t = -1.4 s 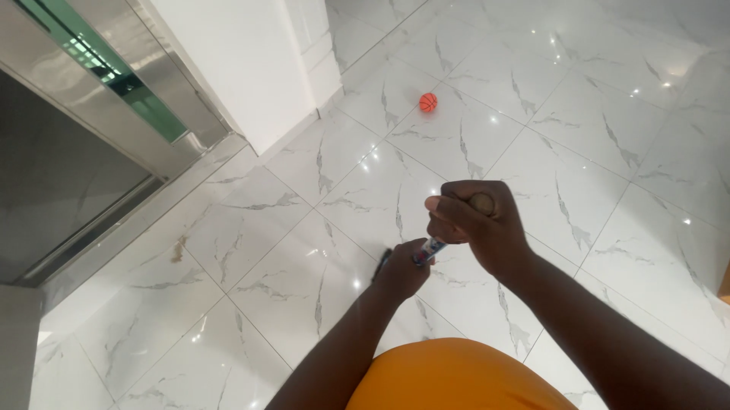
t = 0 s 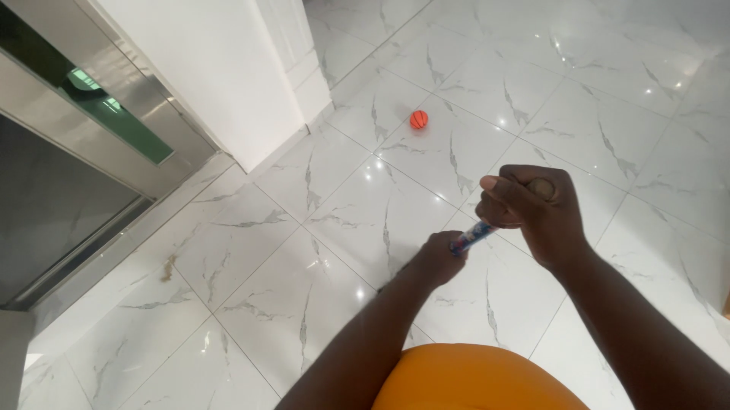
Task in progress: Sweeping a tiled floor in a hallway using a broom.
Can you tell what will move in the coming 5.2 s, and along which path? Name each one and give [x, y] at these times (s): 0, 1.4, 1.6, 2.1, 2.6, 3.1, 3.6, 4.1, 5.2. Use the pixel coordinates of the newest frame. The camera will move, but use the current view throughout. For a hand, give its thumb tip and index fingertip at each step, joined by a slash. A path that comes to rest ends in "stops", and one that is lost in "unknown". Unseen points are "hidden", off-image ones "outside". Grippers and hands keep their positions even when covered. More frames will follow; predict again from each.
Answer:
blue broom with patterned handle: [459, 245] [390, 153] [367, 141] [332, 126] [429, 54] [476, 43] [380, 86] [419, 42] [345, 67]
left hand: [465, 251]/[461, 256] [414, 180]/[415, 182] [389, 164]/[389, 164] [345, 149]/[343, 149] [433, 84]/[435, 82] [483, 75]/[482, 80] [378, 117]/[376, 113] [417, 72]/[419, 72] [347, 91]/[345, 93]
right hand: [492, 183]/[521, 214] [383, 72]/[401, 92] [365, 67]/[385, 86] [340, 70]/[360, 82] outside outside [391, 19]/[413, 23] outside [350, 12]/[369, 18]

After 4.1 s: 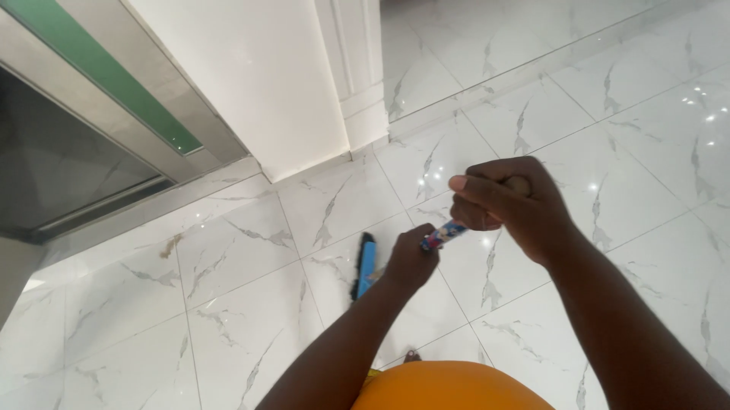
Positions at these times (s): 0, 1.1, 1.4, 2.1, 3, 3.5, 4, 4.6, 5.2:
blue broom with patterned handle: [429, 243] [340, 202] [333, 152] [416, 79] [332, 93] [351, 24] [294, 39] [234, 71] [223, 96]
left hand: [434, 242]/[436, 243] [351, 207]/[347, 209] [348, 158]/[348, 168] [429, 108]/[431, 104] [333, 128]/[334, 127] [369, 52]/[370, 63] [314, 67]/[314, 70] [259, 96]/[257, 96] [239, 119]/[240, 123]
right hand: [461, 183]/[499, 211] [351, 163]/[372, 180] [351, 85]/[374, 103] outside/[450, 9] [339, 27]/[359, 33] outside outside outside/[228, 1] [202, 27]/[228, 33]

